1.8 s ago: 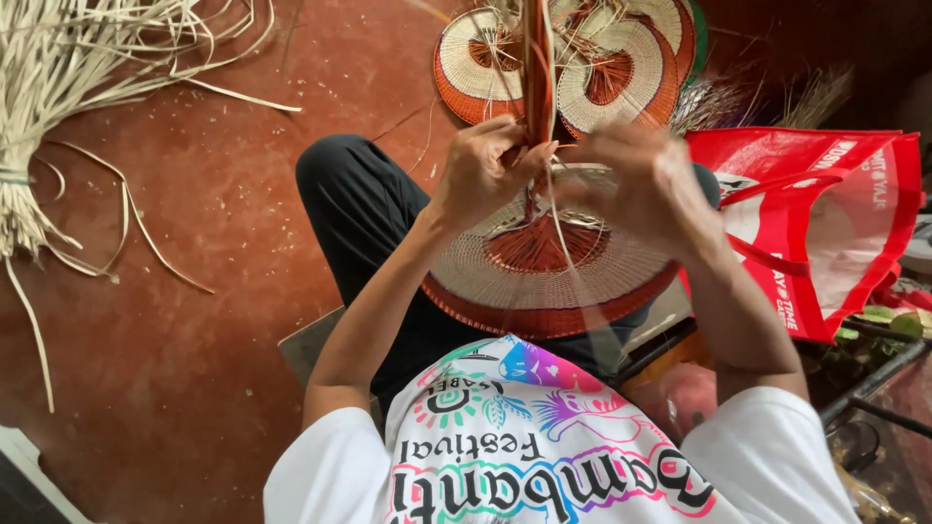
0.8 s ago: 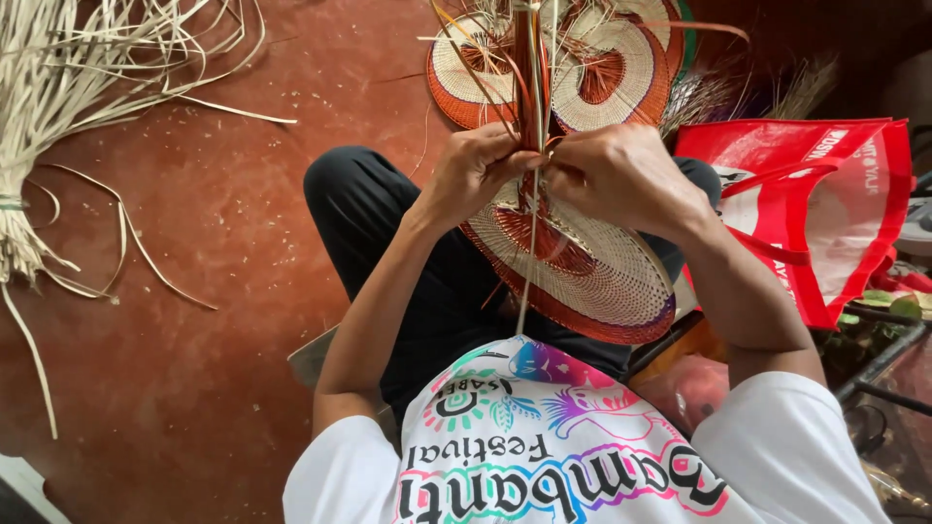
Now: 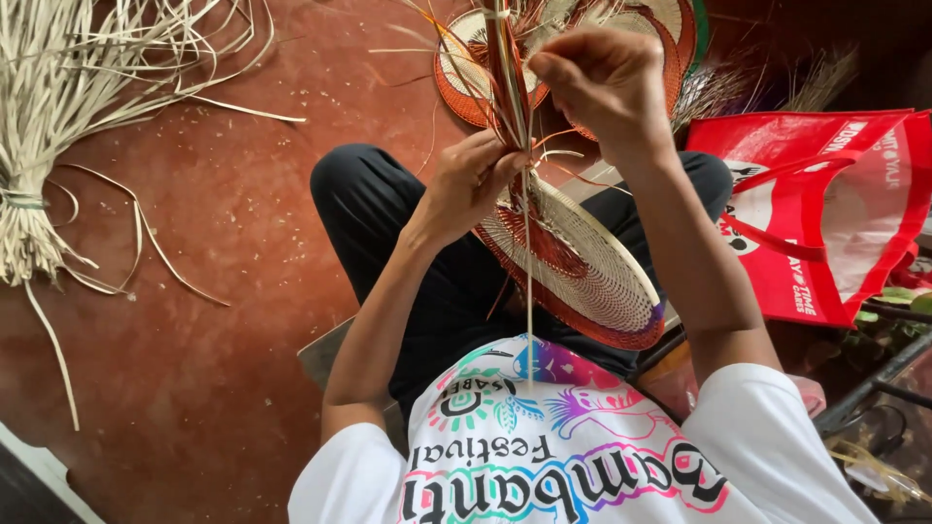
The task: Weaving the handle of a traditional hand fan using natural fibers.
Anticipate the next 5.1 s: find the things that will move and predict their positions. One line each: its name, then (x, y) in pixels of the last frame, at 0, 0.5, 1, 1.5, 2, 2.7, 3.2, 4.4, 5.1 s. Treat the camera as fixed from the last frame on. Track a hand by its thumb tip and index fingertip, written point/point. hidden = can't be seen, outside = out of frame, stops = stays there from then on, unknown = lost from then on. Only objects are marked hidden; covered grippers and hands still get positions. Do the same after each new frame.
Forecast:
cream and orange woven hand fan: (550, 247) (549, 237) (528, 229) (503, 239) (501, 235) (531, 247) (545, 242) (589, 224) (605, 212)
left hand: (526, 160)/(529, 156) (525, 149)/(503, 175) (496, 136)/(491, 136) (493, 154)/(498, 154) (513, 153)/(482, 170) (514, 178)/(510, 163) (547, 166)/(546, 154) (611, 149)/(602, 142) (609, 134)/(603, 126)
right hand: (541, 70)/(539, 65) (564, 175)/(559, 180) (566, 124)/(531, 115) (506, 155)/(501, 158) (523, 169)/(523, 171) (528, 196)/(534, 173) (573, 133)/(571, 121) (643, 145)/(647, 148) (617, 164)/(639, 149)

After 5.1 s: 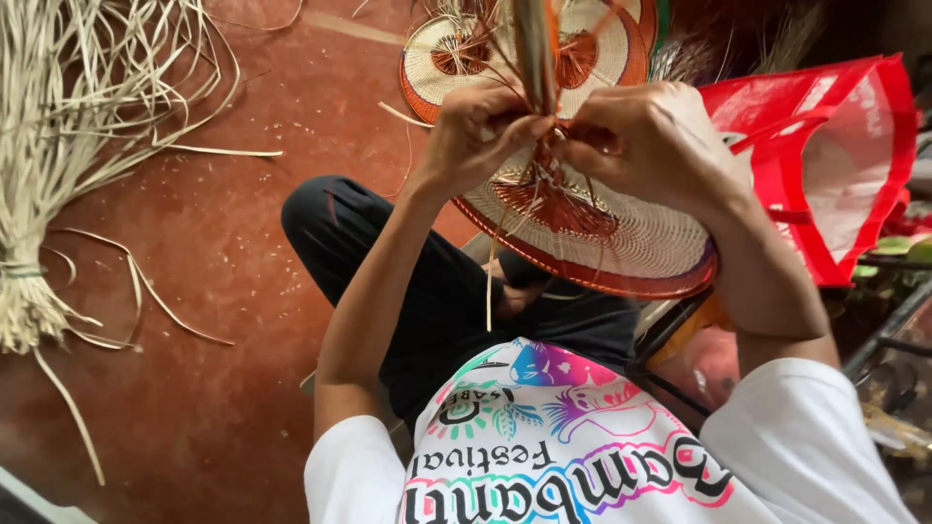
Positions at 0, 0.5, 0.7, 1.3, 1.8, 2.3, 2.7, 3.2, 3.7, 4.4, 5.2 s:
cream and orange woven hand fan: (559, 207) (518, 227) (517, 228) (515, 237) (514, 241) (515, 242) (520, 246) (520, 241) (516, 245) (515, 245) (502, 232)
left hand: (551, 130)/(546, 122) (482, 147)/(490, 134) (485, 148)/(488, 142) (473, 147)/(467, 167) (471, 157)/(447, 185) (470, 165)/(470, 164) (487, 175)/(485, 161) (486, 163)/(485, 162) (473, 160)/(470, 161) (486, 164)/(465, 165) (458, 154)/(453, 137)
right hand: (564, 159)/(584, 140) (549, 129)/(553, 100) (490, 103)/(485, 49) (479, 262)/(484, 256) (488, 179)/(494, 168) (500, 165)/(490, 151) (498, 174)/(498, 163) (582, 138)/(530, 137) (486, 137)/(484, 133) (482, 157)/(477, 160) (459, 164)/(477, 149)

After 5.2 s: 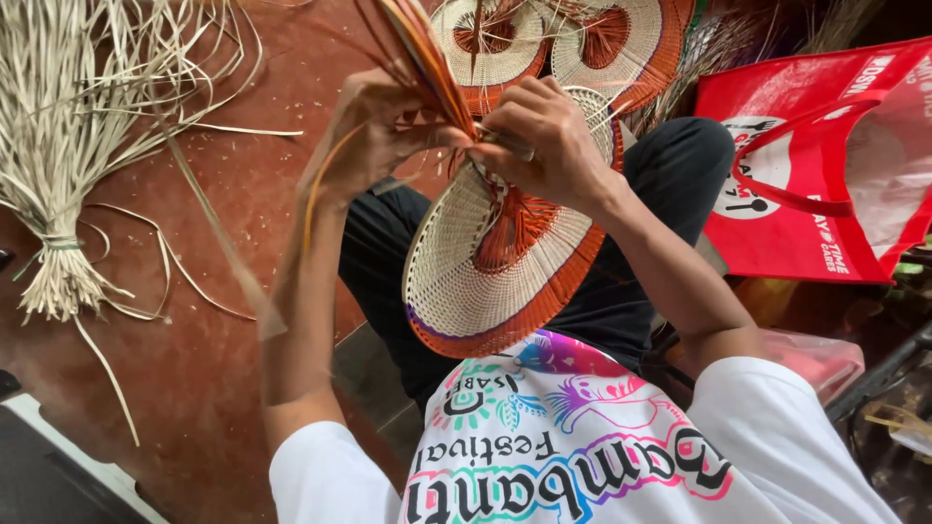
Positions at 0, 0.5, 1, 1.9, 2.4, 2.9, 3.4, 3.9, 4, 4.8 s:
cream and orange woven hand fan: (510, 227) (497, 224) (514, 223) (507, 227) (517, 226) (519, 229) (515, 225) (556, 217) (567, 198) (522, 226)
left hand: (465, 147)/(461, 129) (498, 133)/(491, 118) (506, 126)/(503, 127) (497, 139)/(498, 133) (507, 149)/(505, 143) (515, 156)/(505, 156) (504, 134)/(494, 149) (552, 140)/(518, 139) (559, 125)/(541, 124) (491, 153)/(496, 144)
right hand: (467, 156)/(486, 141) (493, 143)/(513, 135) (502, 94)/(517, 66) (511, 180)/(524, 184) (501, 119)/(507, 108) (505, 69)/(519, 47) (499, 210)/(508, 201) (592, 126)/(566, 129) (661, 127)/(596, 120) (514, 112)/(515, 117)

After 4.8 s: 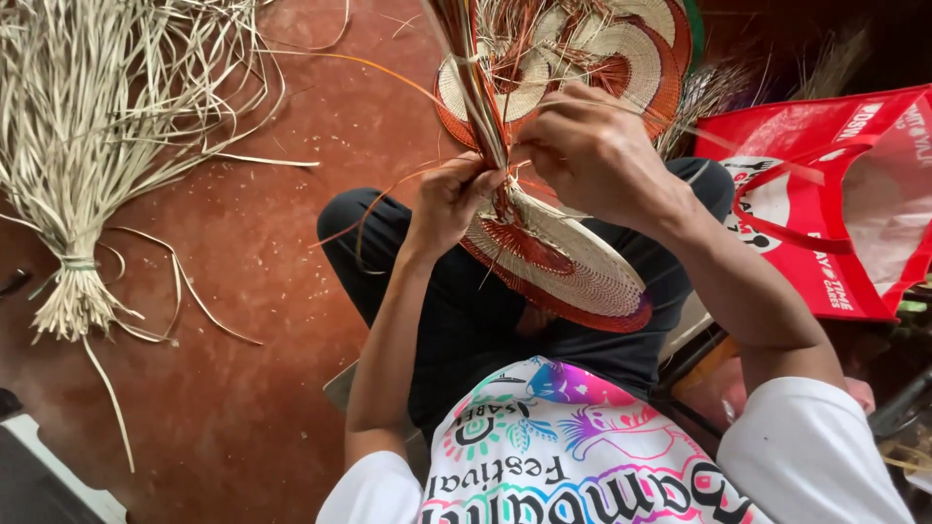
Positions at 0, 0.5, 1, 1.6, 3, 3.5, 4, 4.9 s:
cream and orange woven hand fan: (533, 247) (531, 243) (535, 253) (524, 256) (506, 272) (521, 255) (521, 256) (528, 261)
left hand: (504, 177)/(509, 169) (501, 177)/(502, 169) (509, 184)/(483, 191) (479, 182)/(471, 186) (483, 202)/(468, 200) (509, 178)/(508, 167) (509, 177)/(508, 171) (516, 187)/(514, 179)
right hand: (529, 140)/(529, 144) (519, 189)/(522, 206) (525, 185)/(529, 194) (521, 233)/(539, 235) (483, 219)/(493, 210) (523, 171)/(521, 156) (501, 249)/(508, 249) (631, 123)/(591, 125)

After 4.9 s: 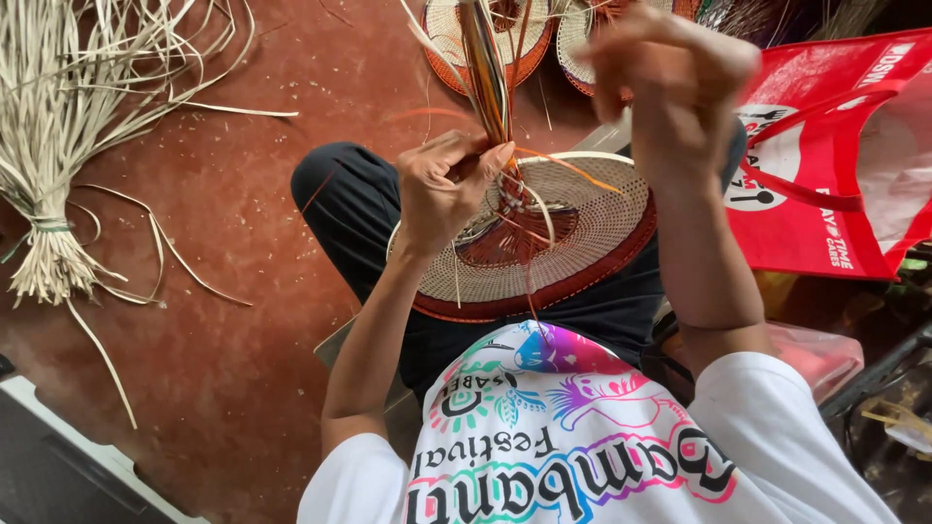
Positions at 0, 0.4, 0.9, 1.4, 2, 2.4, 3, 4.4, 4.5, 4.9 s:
cream and orange woven hand fan: (521, 233) (524, 233) (555, 221) (593, 229) (569, 222) (540, 235) (528, 235) (516, 219) (517, 213) (528, 218)
left hand: (507, 151)/(506, 142) (503, 145)/(499, 142) (568, 134)/(549, 124) (601, 144)/(596, 123) (546, 144)/(539, 137) (477, 167)/(473, 160) (453, 142)/(443, 167) (497, 111)/(498, 109) (505, 108)/(507, 102) (510, 123)/(517, 103)
right hand: (638, 75)/(592, 78) (540, 82)/(544, 99) (577, 159)/(586, 128) (652, 110)/(608, 103) (584, 137)/(592, 138) (492, 140)/(470, 62) (486, 257)/(479, 248) (500, 137)/(519, 122) (503, 128)/(520, 114) (527, 95)/(528, 62)

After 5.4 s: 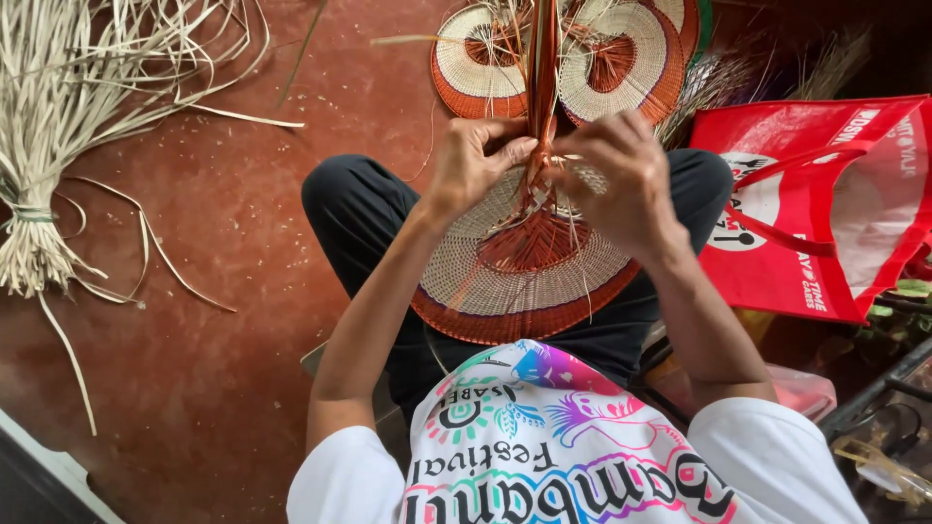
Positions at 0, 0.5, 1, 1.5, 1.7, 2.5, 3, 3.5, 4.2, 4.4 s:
cream and orange woven hand fan: (533, 240) (548, 248) (546, 246) (539, 245) (547, 245) (589, 235) (586, 236) (579, 237) (564, 243) (561, 245)
left hand: (534, 146)/(535, 127) (552, 164)/(554, 142) (547, 155)/(544, 133) (554, 149)/(557, 142) (558, 159)/(559, 151) (589, 139)/(586, 135) (585, 140)/(579, 147) (579, 142)/(583, 134) (548, 156)/(544, 151) (543, 159)/(544, 155)
right hand: (551, 170)/(549, 164) (565, 129)/(547, 105) (560, 143)/(557, 111) (550, 194)/(571, 189) (577, 170)/(579, 168) (628, 121)/(631, 110) (602, 114)/(617, 111) (599, 155)/(605, 152) (568, 140)/(558, 142) (600, 101)/(554, 98)

